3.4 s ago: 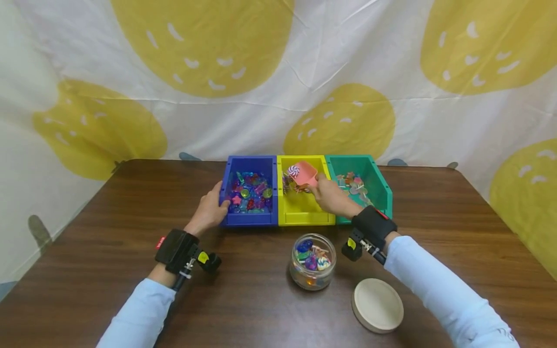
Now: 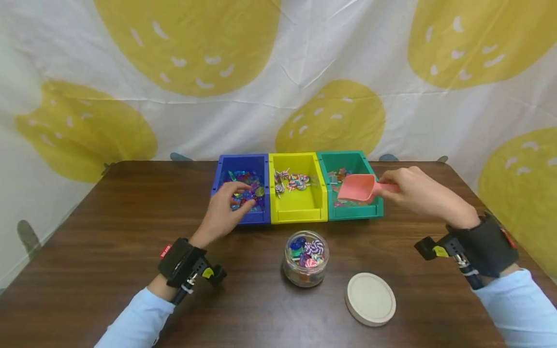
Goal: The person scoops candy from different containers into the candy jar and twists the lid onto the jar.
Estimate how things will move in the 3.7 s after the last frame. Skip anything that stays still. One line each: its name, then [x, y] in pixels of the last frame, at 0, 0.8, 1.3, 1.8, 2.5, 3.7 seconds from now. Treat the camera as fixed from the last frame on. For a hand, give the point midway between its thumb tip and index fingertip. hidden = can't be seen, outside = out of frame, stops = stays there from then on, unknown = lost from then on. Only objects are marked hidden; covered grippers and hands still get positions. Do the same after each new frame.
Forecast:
pink plastic scoop: [360, 188] [360, 190] [347, 192] [345, 186] [341, 178] [350, 177]
left hand: [251, 195] [216, 185] [217, 185] [217, 185] [219, 185] [272, 199]
right hand: [365, 194] [356, 185] [350, 187] unknown

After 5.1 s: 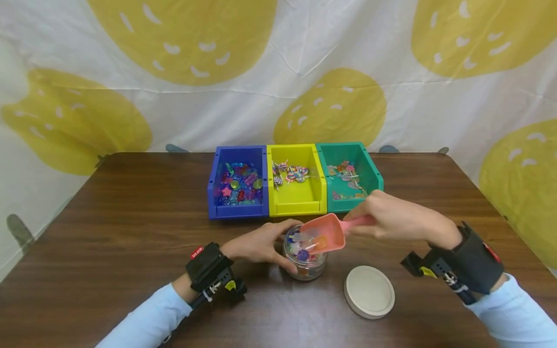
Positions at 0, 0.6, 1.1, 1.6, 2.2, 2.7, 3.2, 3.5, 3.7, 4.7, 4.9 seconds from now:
pink plastic scoop: [327, 233] [336, 229] [346, 186] [354, 180] [348, 188] stops
round cream jar lid: [370, 291] [370, 291] [370, 291] [370, 291] [370, 291] [370, 291] [365, 291] [356, 283] [347, 243] [305, 246] [305, 245]
right hand: [341, 232] [351, 231] [357, 194] [356, 188] [350, 197] [359, 197] [342, 284] [340, 276] [331, 240] [292, 242] [291, 241]

